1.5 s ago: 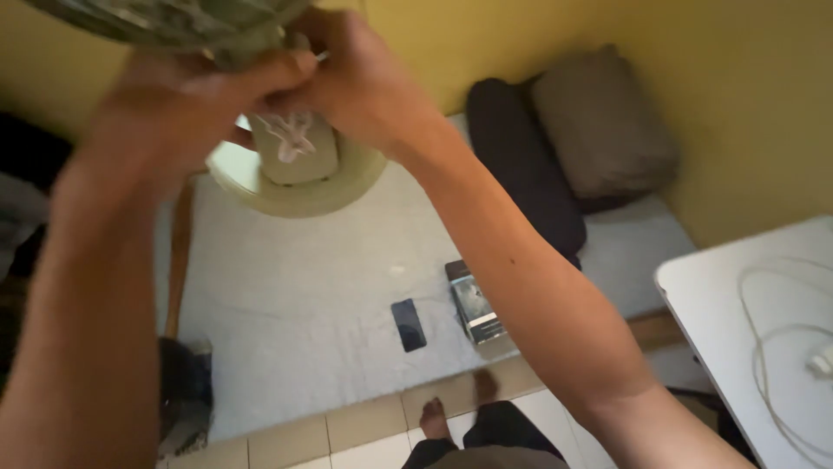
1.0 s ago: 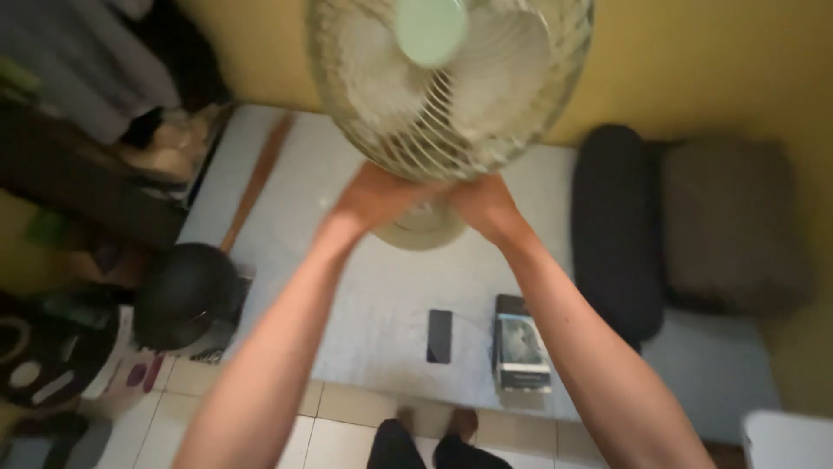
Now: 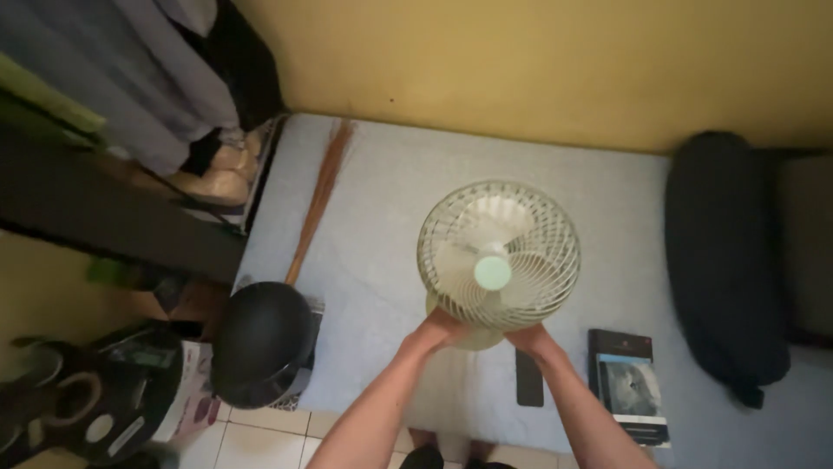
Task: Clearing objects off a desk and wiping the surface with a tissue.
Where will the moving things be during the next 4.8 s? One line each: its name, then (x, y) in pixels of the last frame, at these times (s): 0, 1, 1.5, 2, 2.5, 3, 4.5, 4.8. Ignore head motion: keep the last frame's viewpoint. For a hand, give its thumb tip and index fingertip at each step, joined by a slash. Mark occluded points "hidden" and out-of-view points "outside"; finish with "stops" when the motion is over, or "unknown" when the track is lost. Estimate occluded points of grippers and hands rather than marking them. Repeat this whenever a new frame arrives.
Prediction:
pale green desk fan: (495, 261) (433, 257) (428, 276) stops
left hand: (484, 321)/(483, 297) (428, 315)/(432, 300) (381, 407)/(373, 402) unknown
right hand: (493, 317)/(490, 299) (446, 325)/(449, 308) (519, 430)/(521, 419) outside outside outside outside outside

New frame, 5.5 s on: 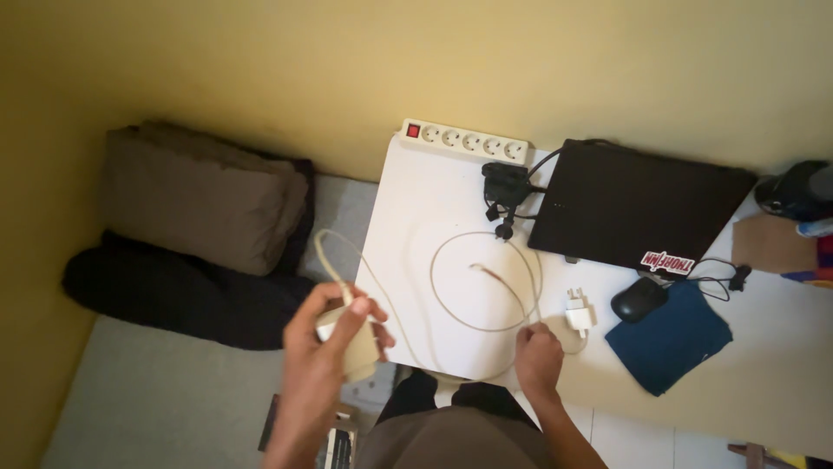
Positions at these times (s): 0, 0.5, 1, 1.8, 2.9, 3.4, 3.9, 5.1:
cream charger with cable: (353, 341) (449, 278) (359, 300) (292, 359) (357, 330) stops
left hand: (363, 299)/(369, 301) (455, 241)/(464, 249) (310, 276)/(340, 280) (260, 400)/(246, 408) unknown
right hand: (525, 328)/(529, 334) (494, 265)/(499, 256) (350, 333)/(354, 281) (258, 387)/(245, 370) (320, 385)/(326, 369) outside/(523, 465) (607, 374)/(615, 363) (588, 291)/(601, 293)

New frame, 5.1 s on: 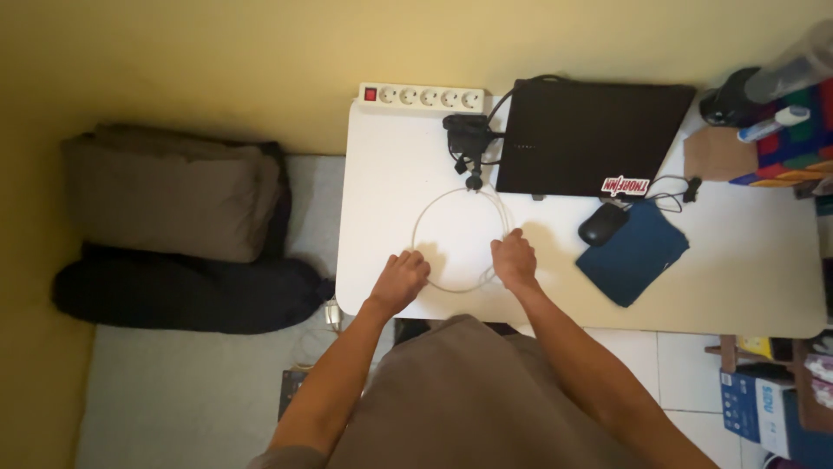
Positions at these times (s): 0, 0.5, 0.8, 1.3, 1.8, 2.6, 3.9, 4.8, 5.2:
small white charger with cable: (492, 254) (449, 250) (352, 287) (99, 420) outside outside (158, 467) (158, 467) hidden
white power strip: (422, 98) (422, 98) (422, 98) (422, 98) (422, 98) (422, 98) (422, 98) (422, 98) (316, 163)
left hand: (424, 280)/(424, 275) (424, 221)/(445, 237) (320, 242)/(354, 252) outside outside outside outside (236, 225)/(228, 218) (258, 174)/(237, 144)
right hand: (499, 241)/(513, 241) (447, 219)/(442, 226) (320, 254)/(314, 262) outside outside outside (162, 461)/(165, 450) (306, 197)/(313, 190) (368, 156)/(379, 154)

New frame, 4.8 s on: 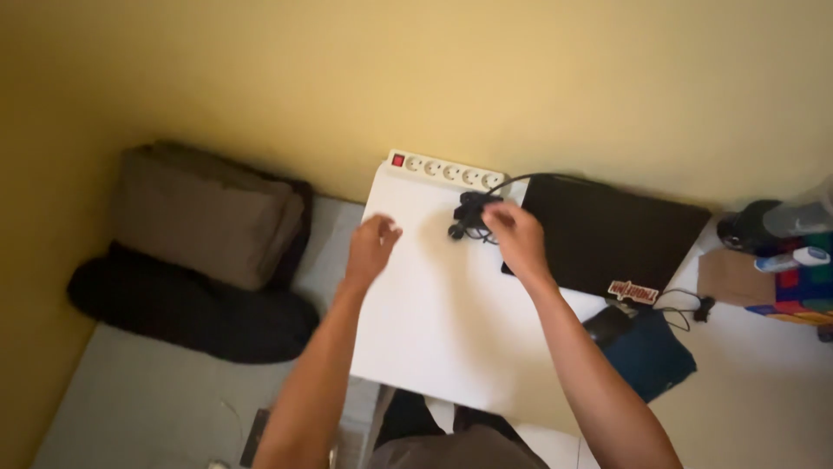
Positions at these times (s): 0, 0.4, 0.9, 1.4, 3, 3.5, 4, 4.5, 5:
white power strip: (446, 171) (433, 185) (430, 184) (366, 199) (274, 256) stops
black laptop with sticker: (609, 237) (609, 237) (609, 237) (609, 237) (609, 237) (609, 237) (597, 201) (610, 193) (640, 216)
left hand: (399, 231)/(391, 224) (391, 189)/(378, 160) (384, 190)/(382, 168) (339, 168)/(334, 170) (310, 235)/(303, 226) (536, 190)/(523, 173) (557, 168)/(551, 170) (566, 161)/(561, 164) (566, 184)/(562, 198)
right hand: (486, 217)/(488, 212) (484, 191)/(493, 191) (480, 193)/(485, 192) (403, 224)/(406, 237) (408, 377)/(397, 371) (666, 242)/(658, 238) (673, 207)/(676, 202) (688, 204)/(684, 200) (726, 198)/(717, 195)

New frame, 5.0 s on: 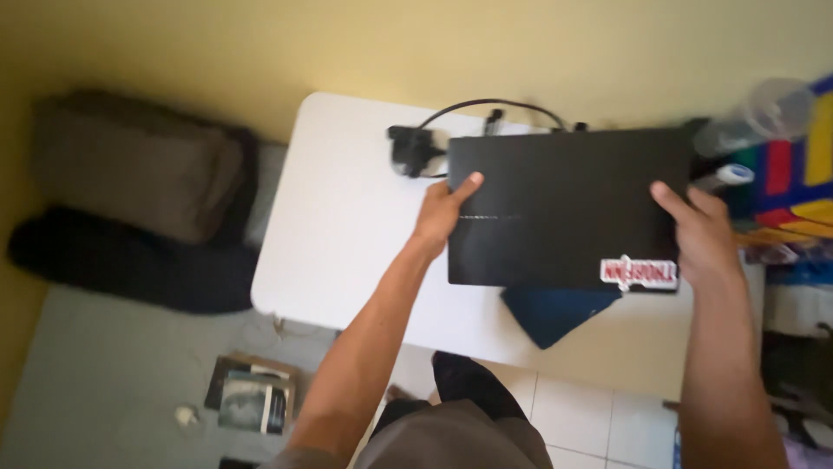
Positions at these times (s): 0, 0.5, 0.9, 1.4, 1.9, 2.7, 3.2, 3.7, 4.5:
black laptop with sticker: (568, 208) (270, 286) outside outside outside outside outside stops
left hand: (478, 176)/(482, 189) (205, 315)/(220, 286) outside outside outside outside outside outside (375, 246)/(377, 242)
right hand: (657, 189)/(652, 185) (394, 198)/(392, 194) (58, 418)/(72, 403) outside outside outside outside outside (522, 293)/(516, 286)

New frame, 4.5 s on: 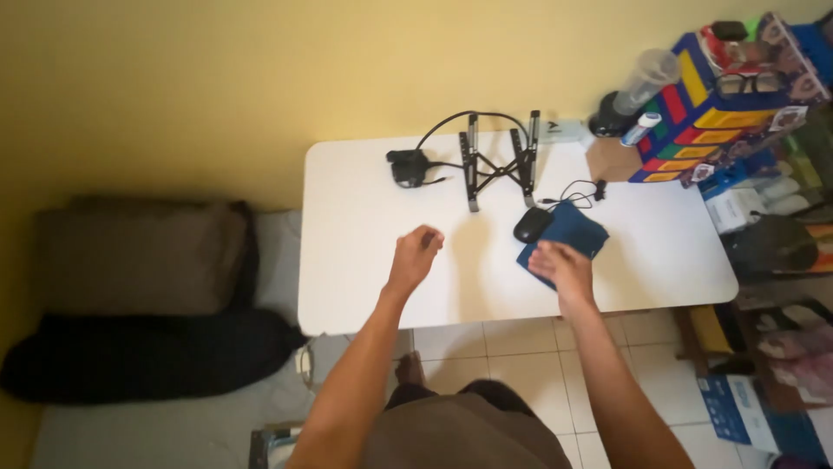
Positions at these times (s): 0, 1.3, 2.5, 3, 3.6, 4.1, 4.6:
black laptop adapter with cord: (409, 167) (411, 168) (409, 168) (307, 145) (92, 358) outside outside
left hand: (441, 235)/(439, 237) (391, 200)/(396, 159) (409, 188)/(413, 167) (315, 162)/(303, 125) (123, 366)/(74, 340) outside (141, 466)/outside
right hand: (547, 245)/(540, 247) (420, 183)/(430, 159) (403, 188)/(404, 157) (320, 172)/(299, 126) (140, 366)/(72, 334) outside (143, 458)/(109, 462)

